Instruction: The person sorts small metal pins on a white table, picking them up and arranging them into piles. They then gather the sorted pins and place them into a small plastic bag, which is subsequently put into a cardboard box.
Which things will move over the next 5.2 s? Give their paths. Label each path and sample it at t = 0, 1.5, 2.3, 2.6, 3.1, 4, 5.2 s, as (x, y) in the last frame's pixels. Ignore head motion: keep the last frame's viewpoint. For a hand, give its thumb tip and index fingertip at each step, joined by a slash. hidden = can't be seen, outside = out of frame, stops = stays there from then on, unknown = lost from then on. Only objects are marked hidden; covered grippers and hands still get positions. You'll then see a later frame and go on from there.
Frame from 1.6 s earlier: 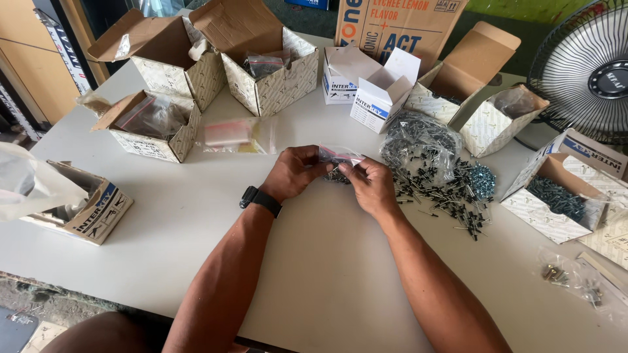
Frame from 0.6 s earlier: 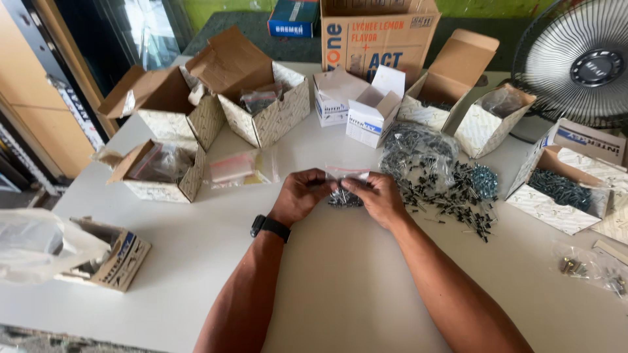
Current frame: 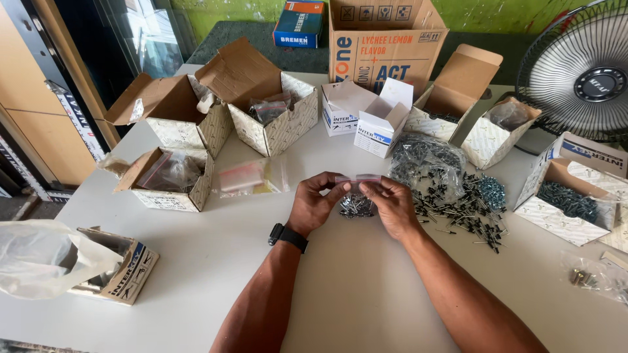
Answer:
left hand: (351, 186)/(348, 182) (348, 184)/(344, 183) (351, 185)/(349, 185) (355, 189)/(351, 186) (347, 185)/(345, 184) (344, 183)/(342, 184) (335, 183)/(333, 177)

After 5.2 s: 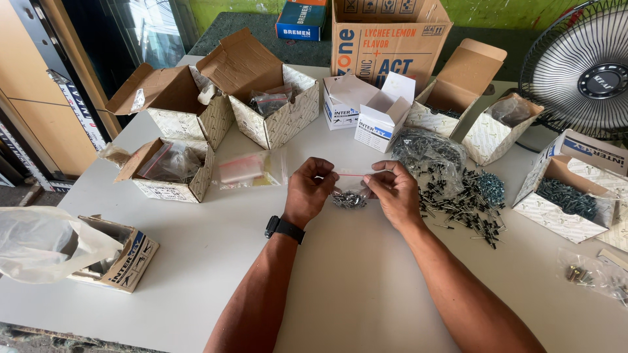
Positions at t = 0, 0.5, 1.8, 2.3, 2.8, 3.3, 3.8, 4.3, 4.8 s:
small zip bag filled with metal pins: (350, 192) (350, 197) (351, 187) (350, 182) (340, 173) (267, 98) (261, 102) stops
left hand: (336, 176)/(334, 170) (332, 184)/(339, 179) (344, 200)/(338, 192) (337, 191)/(334, 188) (327, 180)/(329, 178) (258, 104)/(251, 102) (255, 109)/(257, 113) (309, 153)/(305, 137) (356, 208)/(350, 187)
right hand: (364, 179)/(371, 170) (369, 185)/(359, 185) (351, 203)/(357, 176) (354, 197)/(359, 178) (346, 187)/(346, 173) (281, 105)/(288, 98) (276, 103)/(277, 100) (313, 179)/(310, 149) (360, 254)/(370, 215)

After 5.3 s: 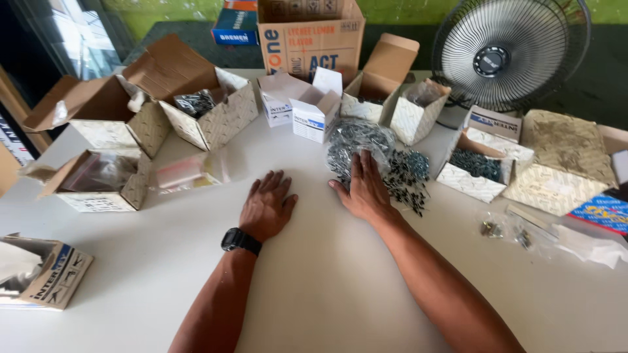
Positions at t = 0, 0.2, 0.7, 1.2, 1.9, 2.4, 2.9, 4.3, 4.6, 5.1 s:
right hand: (330, 183)/(355, 155) (311, 168)/(346, 158) (309, 163)/(339, 130) (314, 184)/(346, 163) (313, 207)/(344, 184) (305, 168)/(337, 151) (314, 170)/(343, 153) (300, 200)/(322, 167) (289, 193)/(301, 162) (325, 212)/(325, 184)

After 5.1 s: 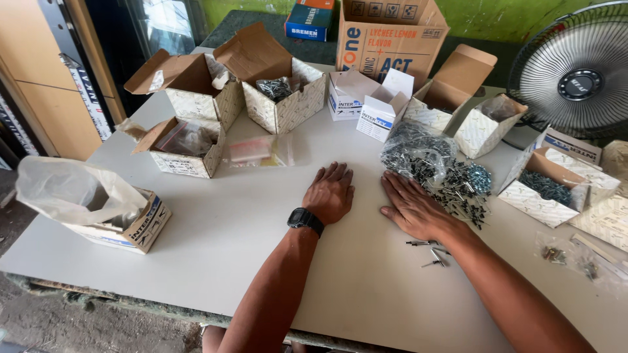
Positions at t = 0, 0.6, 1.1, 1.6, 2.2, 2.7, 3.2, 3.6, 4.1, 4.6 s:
clear pack of red-striped zip bags: (259, 151) (259, 151) (259, 151) (254, 150) (278, 145) (291, 150) (291, 150) (290, 151) (296, 148) (290, 140)
left hand: (352, 187)/(351, 171) (352, 189)/(351, 172) (266, 158)/(265, 148) (275, 159)/(263, 148) (270, 168)/(245, 143) (272, 171)/(261, 150) (272, 169)/(266, 151) (273, 171)/(267, 152) (274, 169)/(270, 155) (266, 164)/(265, 160)
right hand: (382, 209)/(383, 182) (387, 210)/(387, 183) (298, 172)/(307, 161) (283, 153)/(292, 146) (298, 151)/(299, 145) (310, 149)/(312, 143) (308, 155)/(303, 152) (304, 158)/(302, 157) (305, 150)/(304, 149) (335, 137)/(334, 140)

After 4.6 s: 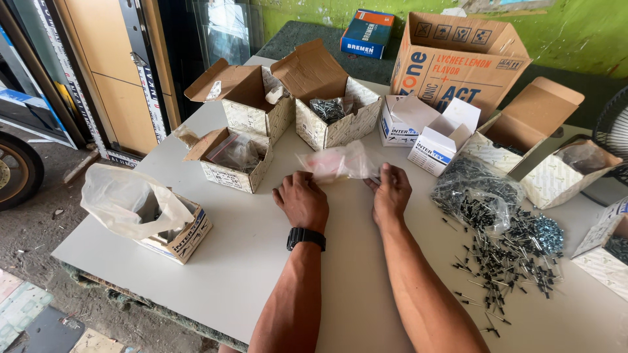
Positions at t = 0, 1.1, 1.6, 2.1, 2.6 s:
clear pack of red-striped zip bags: (338, 163) (299, 179) stops
small empty clear zip bag: hidden (384, 203) (379, 192) (387, 188) (381, 182)
left hand: (310, 183)/(309, 180) (368, 200)/(368, 196) (363, 191)/(362, 194) (372, 203)/(366, 180) (366, 197)/(363, 198)
right hand: (386, 164)/(384, 167) (392, 190)/(403, 187) (372, 202)/(383, 190) (376, 195)/(391, 196) (369, 200)/(383, 185)

